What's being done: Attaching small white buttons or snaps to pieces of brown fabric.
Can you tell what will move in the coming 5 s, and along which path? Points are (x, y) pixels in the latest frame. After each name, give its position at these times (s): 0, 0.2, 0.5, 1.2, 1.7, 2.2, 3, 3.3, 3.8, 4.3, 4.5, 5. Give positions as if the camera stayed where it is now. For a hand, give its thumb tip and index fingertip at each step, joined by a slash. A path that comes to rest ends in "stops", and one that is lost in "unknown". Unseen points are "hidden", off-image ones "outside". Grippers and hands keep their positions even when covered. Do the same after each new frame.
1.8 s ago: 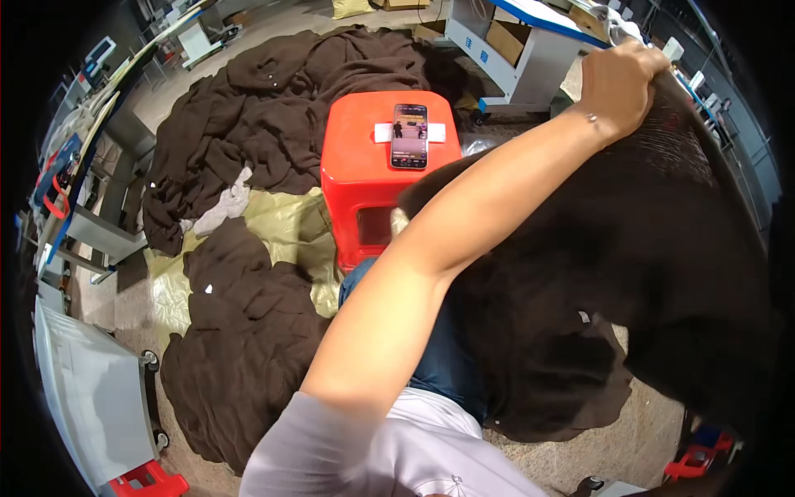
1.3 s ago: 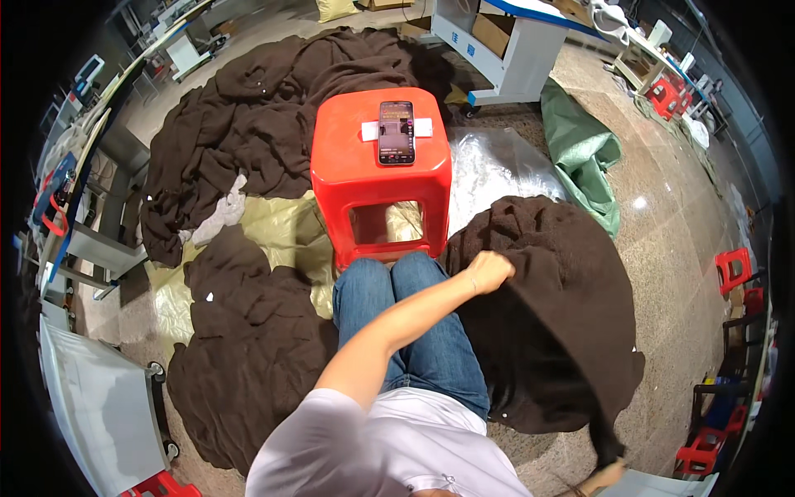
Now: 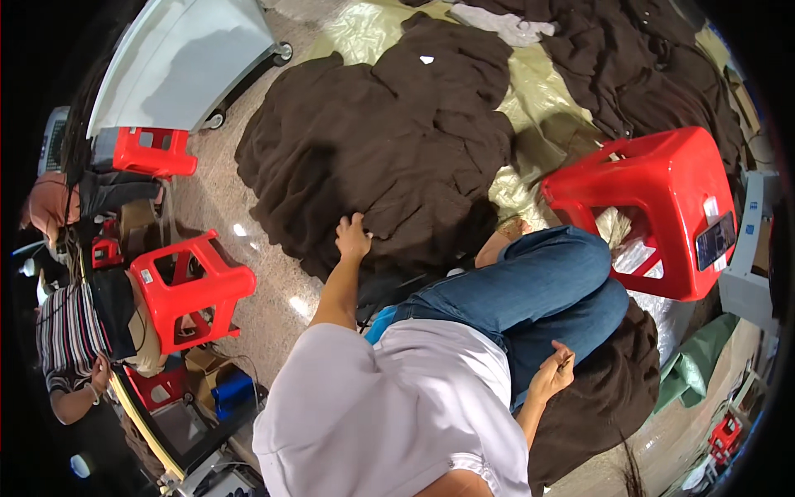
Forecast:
brown knit cardigan: (379, 162) (374, 176) (425, 172) (543, 246) (539, 246) (521, 229) (449, 169) (440, 171) (462, 161) (621, 201) (648, 269) (679, 290)
small dark thread snips: (565, 359) (571, 353) (583, 349) (612, 338) (612, 357) (603, 351) (587, 341) (575, 353) (558, 344) (628, 305) (637, 231) (691, 339)
left hand: (370, 235)/(360, 215) (393, 217)/(390, 211) (541, 259)/(541, 247) (455, 185)/(452, 180) (439, 166)/(422, 144) (432, 189)/(426, 191) (464, 174)/(455, 160) (406, 146)/(402, 138) (409, 142)/(403, 141) (585, 227)/(616, 224) (630, 266)/(682, 253) (634, 194)/(656, 193)
right hand: (563, 349)/(555, 345) (567, 341)/(558, 338) (547, 302)/(572, 288) (596, 326)/(601, 321) (597, 345)/(603, 341) (599, 328)/(608, 320) (580, 322)/(581, 315) (569, 335)/(569, 331) (554, 329)/(553, 326) (610, 278)/(633, 269) (611, 230)/(651, 211) (690, 329)/(705, 324)

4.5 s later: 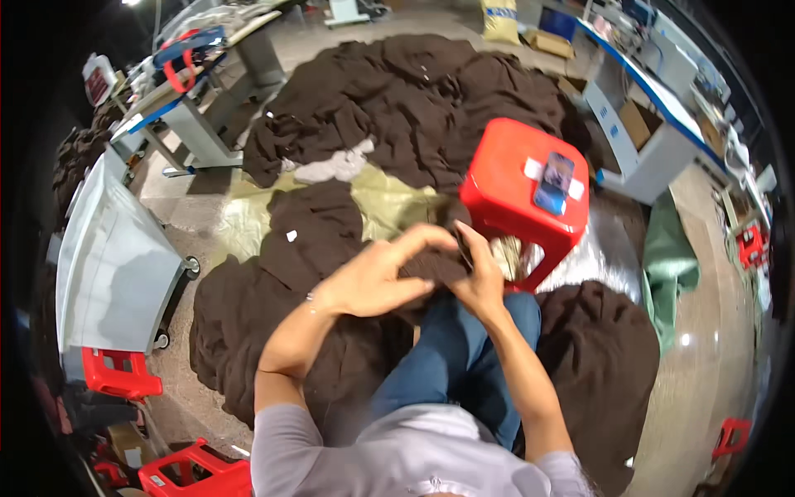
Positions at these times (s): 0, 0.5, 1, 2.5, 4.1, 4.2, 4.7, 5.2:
brown knit cardigan: (416, 273) (491, 252) (507, 268) (469, 310) (481, 310) stops
small dark thread snips: (463, 248) (591, 261) (543, 263) (516, 377) (468, 352) (460, 348) (458, 349) (465, 360)
left hand: (425, 279)/(451, 239) (431, 232)/(443, 217) (494, 262)/(504, 259) (431, 325)/(427, 308) (452, 336)/(451, 333) (449, 337)/(448, 337) (446, 337)/(447, 337) (409, 319)/(411, 321)
right hand: (447, 264)/(460, 227) (583, 257)/(590, 240) (548, 271)/(549, 259) (510, 368)/(509, 365) (477, 350)/(460, 364) (470, 349)/(456, 364) (463, 341)/(450, 360) (471, 357)/(456, 373)

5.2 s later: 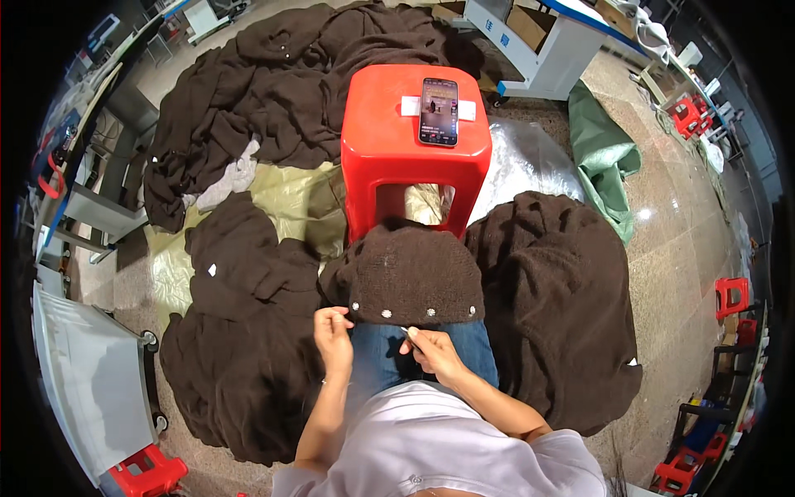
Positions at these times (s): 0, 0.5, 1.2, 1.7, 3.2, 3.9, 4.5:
brown knit cardigan: (412, 276) (415, 274) (416, 273) (419, 269) (427, 273) stops
small dark thread snips: (409, 335) (464, 323) (475, 311) (462, 317) (484, 334) (466, 324) (466, 319)
left hand: (339, 313)/(342, 314) (344, 306)/(343, 307) (425, 318)/(425, 309) (421, 306)/(422, 305) (467, 323)/(460, 314) (454, 309)/(454, 309) (453, 309)/(455, 310)
right hand: (414, 330)/(406, 351) (473, 304)/(453, 324) (488, 298)/(461, 313) (472, 305)/(452, 324) (496, 321)/(475, 339) (475, 315)/(463, 339) (473, 313)/(465, 339)

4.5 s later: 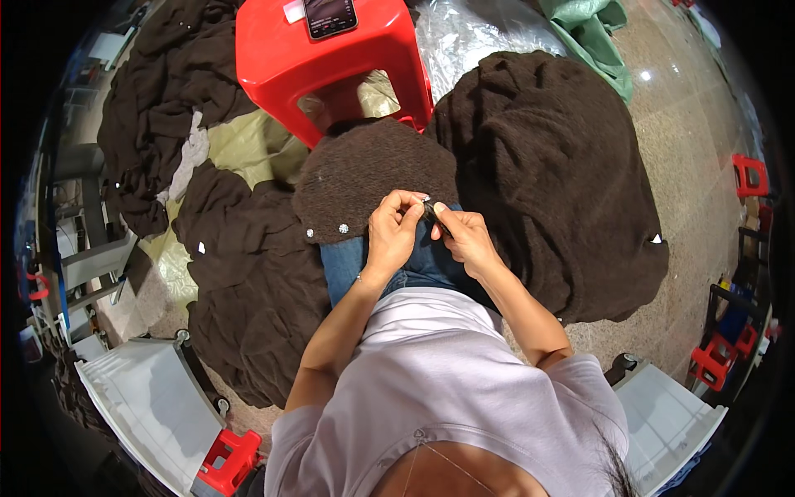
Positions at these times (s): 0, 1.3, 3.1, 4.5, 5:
brown knit cardigan: (375, 169) (353, 180) (671, 144) (542, 155) (542, 155)
small dark thread snips: (434, 214) (313, 242) (710, 445) (420, 229) (407, 240)
left hand: (417, 205)/(420, 205) (313, 209)/(295, 194) (668, 28)/(685, 36) (291, 347)/(267, 348) (248, 203)/(237, 196)
right hand: (440, 205)/(439, 236) (327, 245)/(306, 214) (711, 410)/(717, 394) (401, 233)/(406, 232) (390, 246)/(396, 245)

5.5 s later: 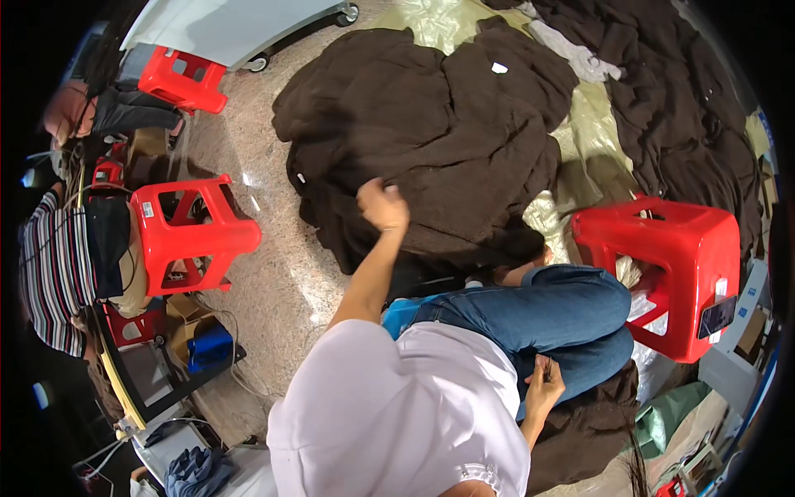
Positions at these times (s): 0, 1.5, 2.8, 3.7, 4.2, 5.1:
brown knit cardigan: (422, 174) (440, 190) (641, 296) (606, 306) (631, 339) (601, 322)
small dark thread snips: (548, 370) (569, 373) hidden (584, 389) (614, 435) (584, 404)
left hand: (394, 187)/(383, 181) (391, 201)/(395, 194) (631, 215)/(649, 227) (607, 248)/(593, 245) (638, 250)/(638, 245) (558, 302)/(574, 277)
right hand: (542, 359)/(538, 359) (568, 358)/(569, 356) (662, 374)/(677, 369) (585, 387)/(597, 385) (614, 433)/(626, 430) (586, 392)/(589, 387)

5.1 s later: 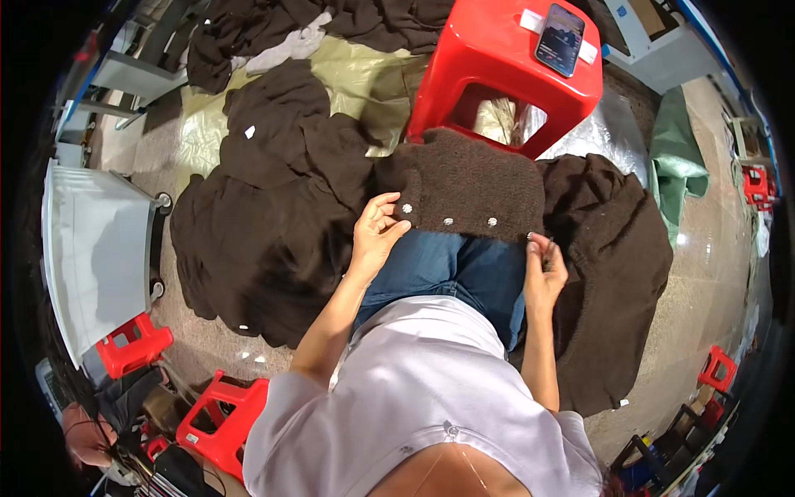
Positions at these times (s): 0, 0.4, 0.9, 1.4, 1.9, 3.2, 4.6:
small dark thread snips: (547, 252) (476, 260) (454, 242) (416, 231) (417, 233) (482, 252) (481, 238)
left hand: (410, 224)/(400, 194) (403, 216)/(399, 195) (397, 215)/(397, 214) (402, 219)/(402, 219) (401, 222)/(403, 223) (444, 227)/(446, 217) (436, 225)/(448, 225)
right hand: (534, 244)/(533, 236) (462, 253)/(461, 244) (462, 231)/(438, 246) (423, 224)/(415, 252) (424, 221)/(415, 249) (470, 247)/(464, 259) (468, 235)/(467, 232)

